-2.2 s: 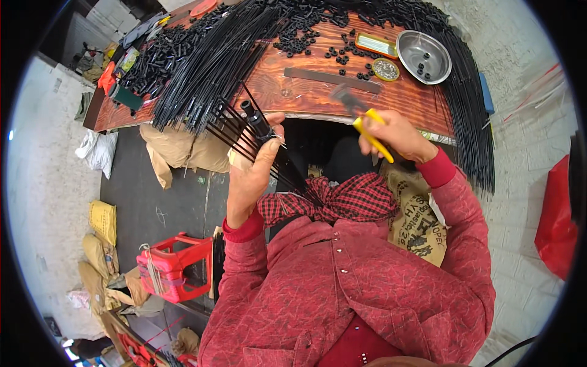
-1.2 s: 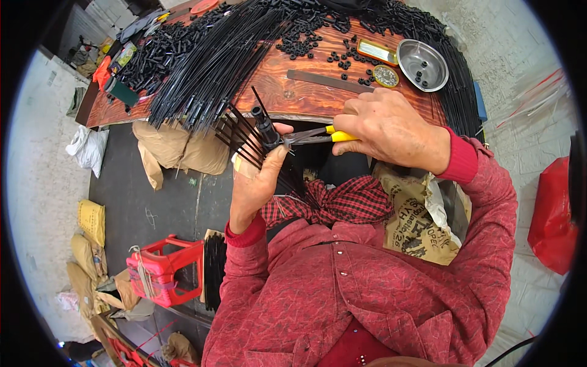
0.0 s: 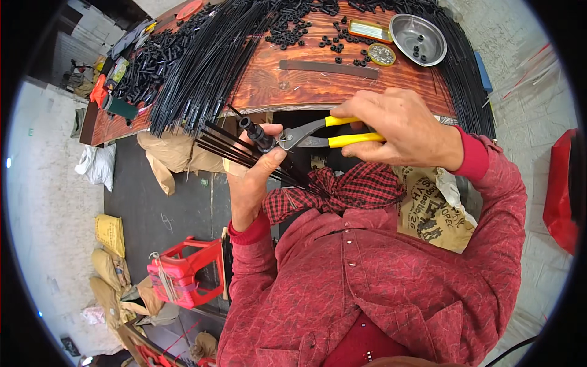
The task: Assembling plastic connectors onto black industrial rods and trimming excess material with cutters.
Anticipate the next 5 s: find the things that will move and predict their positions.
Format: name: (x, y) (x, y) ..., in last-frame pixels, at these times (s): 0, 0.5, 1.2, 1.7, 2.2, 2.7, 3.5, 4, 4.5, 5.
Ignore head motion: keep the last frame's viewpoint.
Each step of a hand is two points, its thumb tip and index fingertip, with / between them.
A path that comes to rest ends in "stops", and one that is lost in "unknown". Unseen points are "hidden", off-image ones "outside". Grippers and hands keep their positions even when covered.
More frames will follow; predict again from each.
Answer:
yellow-handled end cutters: (327, 132) (320, 133) (319, 134) (335, 138) (312, 144) (316, 151) (310, 151) (298, 162) (292, 165) (291, 135)
black rod assembly with plastic hub: (270, 156) (266, 155) (266, 155) (256, 162) (259, 162) (260, 164) (256, 165) (250, 165) (244, 167) (249, 165)
left hand: (284, 151)/(273, 127) (279, 150)/(269, 125) (277, 150)/(267, 124) (263, 161)/(254, 126) (271, 160)/(259, 128) (275, 169)/(267, 141) (270, 165)/(261, 141) (259, 167)/(251, 140) (256, 168)/(248, 143) (258, 164)/(248, 132)
right hand: (355, 148)/(345, 117) (350, 151)/(353, 122) (344, 156)/(342, 117) (352, 162)/(351, 172) (333, 155)/(319, 152) (353, 161)/(331, 165) (336, 162)/(340, 170) (310, 169)/(312, 183) (300, 169)/(312, 191) (298, 152)/(302, 163)

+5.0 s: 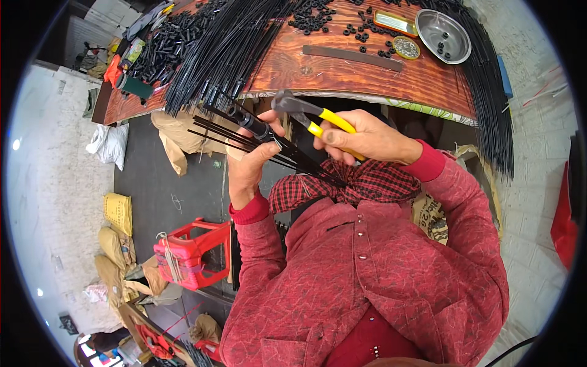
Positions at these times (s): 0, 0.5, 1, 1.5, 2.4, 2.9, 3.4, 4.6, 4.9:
yellow-handled end cutters: (316, 119) (305, 113) (329, 127) (331, 127) (336, 145) (337, 129) (335, 153) (333, 154) (335, 148)
black rod assembly with plastic hub: (269, 147) (268, 145) (274, 145) (276, 144) (279, 148) (280, 141) (278, 148) stops
left hand: (278, 147)/(270, 113) (280, 139)/(269, 115) (288, 141)/(275, 113) (289, 140)/(279, 118) (293, 149)/(284, 123) (292, 143)/(285, 117) (293, 158)/(289, 127) (282, 151)/(282, 131) (286, 150)/(283, 127)
right hand: (322, 137)/(324, 149) (315, 132)/(310, 136) (355, 130)/(344, 129) (348, 138)/(355, 134) (363, 137)/(368, 161) (366, 152)/(363, 115) (361, 134)/(349, 179) (363, 145)/(347, 169) (356, 172)/(346, 142)

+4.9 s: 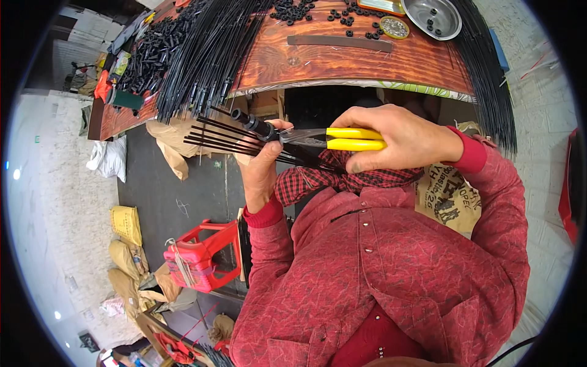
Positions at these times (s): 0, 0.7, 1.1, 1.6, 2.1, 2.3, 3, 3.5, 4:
yellow-handled end cutters: (328, 139) (330, 151) (335, 152) (331, 146) (330, 146) (333, 139) (344, 113) (381, 35) (375, 25)
black rod assembly with plastic hub: (271, 146) (272, 146) (273, 143) (273, 145) (273, 142) (271, 138) (274, 120) (294, 117) (293, 104)
left hand: (279, 145)/(274, 122) (278, 144)/(279, 121) (278, 143)/(281, 119) (277, 145)/(280, 121) (275, 142)/(280, 118) (272, 138)/(277, 110) (265, 108)/(276, 82) (280, 103)/(287, 87) (277, 95)/(286, 79)
right hand: (353, 162)/(340, 131) (341, 164)/(347, 182) (351, 163)/(337, 158) (355, 155)/(336, 152) (343, 153)/(343, 167) (346, 149)/(343, 156) (360, 124)/(349, 127) (391, 47)/(394, 45) (387, 32)/(388, 28)

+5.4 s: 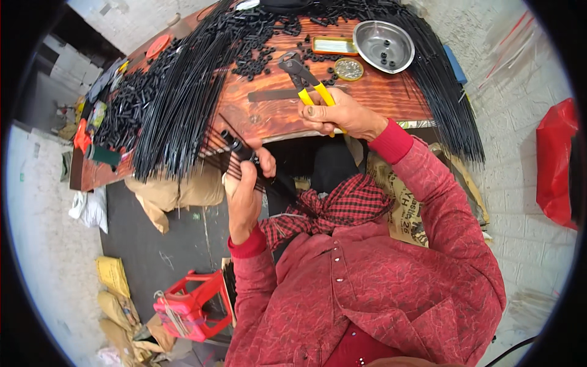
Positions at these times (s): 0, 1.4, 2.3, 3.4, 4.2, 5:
yellow-handled end cutters: (311, 90) (268, 137) (267, 136) (268, 135) (268, 132) (257, 143)
left hand: (247, 162)/(257, 140) (264, 171)/(258, 143) (265, 169)/(259, 144) (265, 168)/(259, 143) (263, 167)/(257, 141) (258, 165)/(248, 144)
right hand: (305, 111)/(305, 118) (268, 161)/(270, 160) (269, 161)/(268, 159) (269, 158)/(267, 156) (266, 156)/(257, 148) (261, 155)/(267, 147)

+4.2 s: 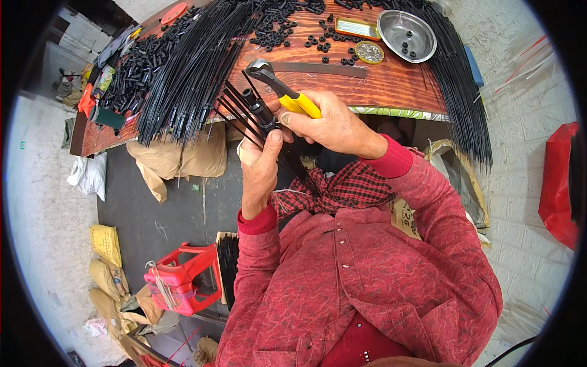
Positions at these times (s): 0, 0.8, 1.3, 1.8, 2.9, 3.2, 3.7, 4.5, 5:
yellow-handled end cutters: (288, 95) (275, 106) (280, 99) (286, 97) (313, 136) (315, 131) (324, 109) (337, 87) (352, 78)
black rod assembly with plastic hub: (272, 139) (272, 138) (268, 141) (266, 141) (263, 141) (265, 141) (268, 140) (257, 137) (258, 138)
left hand: (279, 131)/(274, 105) (273, 128)/(264, 107) (273, 131)/(266, 107) (270, 131)/(266, 106) (270, 131)/(264, 107) (272, 129)/(267, 106) (276, 129)/(274, 107) (259, 126)/(253, 104) (247, 126)/(253, 101)
right hand: (284, 119)/(275, 111) (278, 118)/(285, 112) (276, 119)/(271, 114) (279, 118)/(269, 113) (319, 149)/(307, 147) (329, 141)/(313, 131) (339, 120)/(320, 110) (341, 94)/(339, 98) (354, 82)/(350, 87)

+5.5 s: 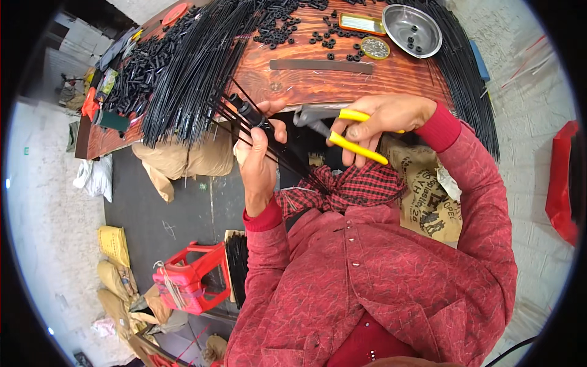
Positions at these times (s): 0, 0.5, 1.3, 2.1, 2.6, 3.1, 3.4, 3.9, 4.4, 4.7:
yellow-handled end cutters: (338, 128) (322, 146) (320, 150) (311, 150) (300, 153) (307, 150) (309, 151) (307, 162) (315, 179) (315, 165)
black rod assembly with plastic hub: (264, 140) (268, 149) (268, 149) (262, 147) (258, 148) (259, 150) (259, 151) (259, 155) (268, 161) (265, 159)
left hand: (256, 127)/(265, 104) (264, 143)/(274, 117) (265, 143)/(272, 121) (258, 140)/(263, 119) (250, 143)/(256, 121) (255, 144)/(259, 123) (256, 145)/(260, 123) (256, 148)/(260, 125) (266, 163)/(275, 136) (266, 154)/(271, 130)
right hand: (348, 135)/(337, 142) (336, 159)/(327, 164) (323, 156)/(331, 169) (312, 156)/(319, 172) (301, 157)/(307, 172) (310, 156)/(319, 170) (311, 156)/(321, 171) (307, 161)/(321, 189) (318, 165)/(333, 200) (324, 181)/(317, 173)

